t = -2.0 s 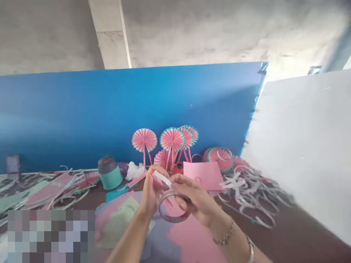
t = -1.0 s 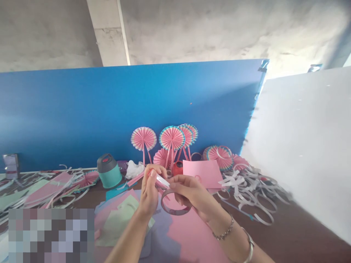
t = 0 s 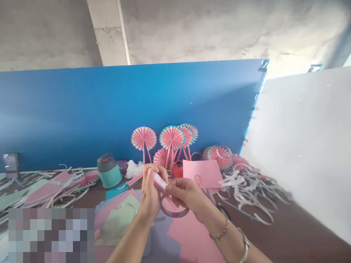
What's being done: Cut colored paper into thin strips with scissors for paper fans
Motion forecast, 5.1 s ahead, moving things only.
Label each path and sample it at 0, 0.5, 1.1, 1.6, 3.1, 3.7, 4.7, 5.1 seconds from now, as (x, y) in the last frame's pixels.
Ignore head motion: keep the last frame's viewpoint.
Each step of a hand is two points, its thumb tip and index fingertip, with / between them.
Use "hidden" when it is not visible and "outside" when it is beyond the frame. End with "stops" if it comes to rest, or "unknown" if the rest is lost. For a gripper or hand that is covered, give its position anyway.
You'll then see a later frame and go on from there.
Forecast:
pink pleated paper fan: (159, 181) (160, 180) (161, 184) (163, 185) (151, 177) (167, 178) (175, 188) (177, 192)
roll of double-sided tape: (175, 204) (177, 208) (178, 201) (179, 202) hidden hidden (184, 196) (184, 196)
white tape backing strip: (160, 180) (160, 180) (161, 184) (166, 186) (151, 177) (168, 178) (175, 187) (177, 192)
left hand: (153, 169)/(158, 174) (153, 166)/(157, 175) (153, 173)/(160, 180) (159, 174)/(166, 182) (144, 160)/(149, 168) unknown
right hand: (165, 184)/(169, 195) (165, 182)/(172, 193) (171, 185)/(172, 186) (173, 187)/(170, 183) (176, 195)/(171, 192) (167, 183)/(165, 180) (178, 194)/(179, 193) (185, 199)/(185, 198)

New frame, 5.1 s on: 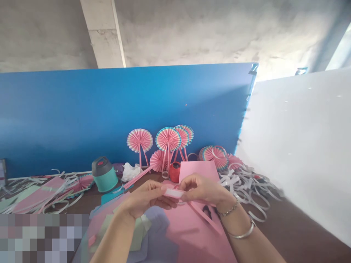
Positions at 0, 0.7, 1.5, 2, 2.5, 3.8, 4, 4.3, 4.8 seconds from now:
pink pleated paper fan: (173, 194) (175, 188) (173, 184) (172, 186) (173, 188) (172, 186) stops
white tape backing strip: (173, 193) (176, 187) (173, 184) (173, 185) hidden (172, 185) stops
left hand: (169, 187)/(177, 197) (171, 190)/(171, 181) (176, 190)/(177, 179) (174, 190)/(175, 185) (176, 190)/(177, 189) (175, 190)/(175, 185) stops
right hand: (181, 200)/(181, 199) (184, 195)/(178, 191) (181, 186)/(177, 189) (178, 186)/(174, 192) (177, 184)/(175, 190) (176, 185)/(175, 193) stops

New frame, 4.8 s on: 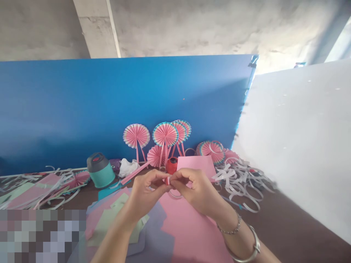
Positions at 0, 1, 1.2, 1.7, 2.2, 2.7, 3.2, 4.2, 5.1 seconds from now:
pink pleated paper fan: (168, 180) (169, 181) (169, 181) (169, 183) (171, 184) (171, 185) (170, 184) (172, 186) (173, 186)
left hand: (171, 184)/(172, 181) (173, 186)/(171, 182) (173, 186)/(171, 182) (175, 188)/(173, 185) (175, 190)/(173, 187) (175, 190)/(175, 189) stops
right hand: (172, 181)/(170, 187) (174, 181)/(172, 186) (173, 181)/(172, 186) (172, 183)/(174, 188) (175, 184)/(173, 191) (175, 185)/(173, 193) (174, 185)/(172, 192) (177, 185)/(175, 193) (177, 188)/(177, 192)

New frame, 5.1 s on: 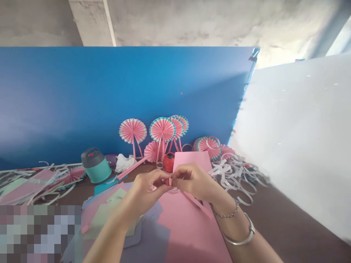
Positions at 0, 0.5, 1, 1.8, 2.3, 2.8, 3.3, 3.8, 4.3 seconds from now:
pink pleated paper fan: (169, 181) (164, 169) (161, 166) (161, 165) (163, 167) (166, 172) stops
pink paper handle stick: (196, 202) (196, 202) (196, 202) (205, 179) hidden hidden hidden hidden (184, 172)
white tape backing strip: (170, 180) (178, 168) hidden hidden hidden hidden hidden hidden hidden
left hand: (171, 185)/(172, 183) (158, 170)/(155, 166) (154, 167)/(150, 162) (154, 166)/(150, 162) (158, 171)/(157, 166) (161, 175)/(163, 169) (163, 177)/(163, 170) (165, 175)/(163, 168) (161, 169)/(155, 167)
right hand: (173, 182)/(173, 187) (185, 167)/(185, 170) unknown

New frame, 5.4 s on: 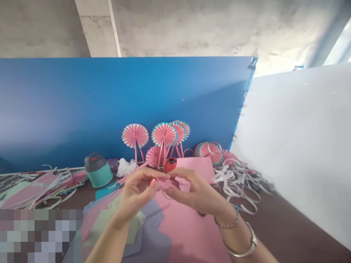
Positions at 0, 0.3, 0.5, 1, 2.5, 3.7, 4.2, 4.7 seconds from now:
pink pleated paper fan: (164, 183) (165, 180) (165, 178) (167, 180) (166, 156) (162, 156) (161, 155) (161, 152)
pink paper handle stick: (185, 186) (186, 182) (186, 182) (189, 180) (204, 163) (205, 179) (190, 191) (181, 198)
left hand: (160, 182)/(161, 179) (168, 183)/(166, 174) (164, 178)/(164, 176) (157, 175)/(165, 176) (159, 169)/(154, 162) (157, 169)/(154, 172) (159, 169)/(157, 174) (159, 176)/(164, 165)
right hand: (165, 191)/(164, 185) (166, 183)/(171, 187) (167, 185)/(170, 183) (172, 185)/(176, 184) (191, 163)/(192, 171) (175, 166)/(179, 163) (173, 169)/(172, 173) (169, 173)/(168, 165)

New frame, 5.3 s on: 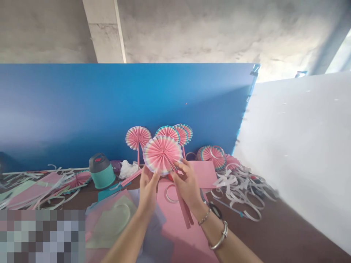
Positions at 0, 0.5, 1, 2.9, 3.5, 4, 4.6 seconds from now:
pink pleated paper fan: (162, 155) (157, 164) (158, 178) (171, 176) (178, 182) (180, 188) (181, 190)
pink paper handle stick: (182, 200) (175, 200) (177, 201) (158, 228) (158, 233) (152, 235) (151, 235)
left hand: (157, 169)/(153, 159) (163, 172)/(164, 171) (160, 185)/(164, 184) (167, 192)/(163, 199) (171, 198)/(164, 203) (172, 201)/(166, 204) (172, 201)/(167, 204)
right hand: (173, 172)/(172, 164) (170, 185)/(162, 173) (175, 196)/(169, 190) unknown

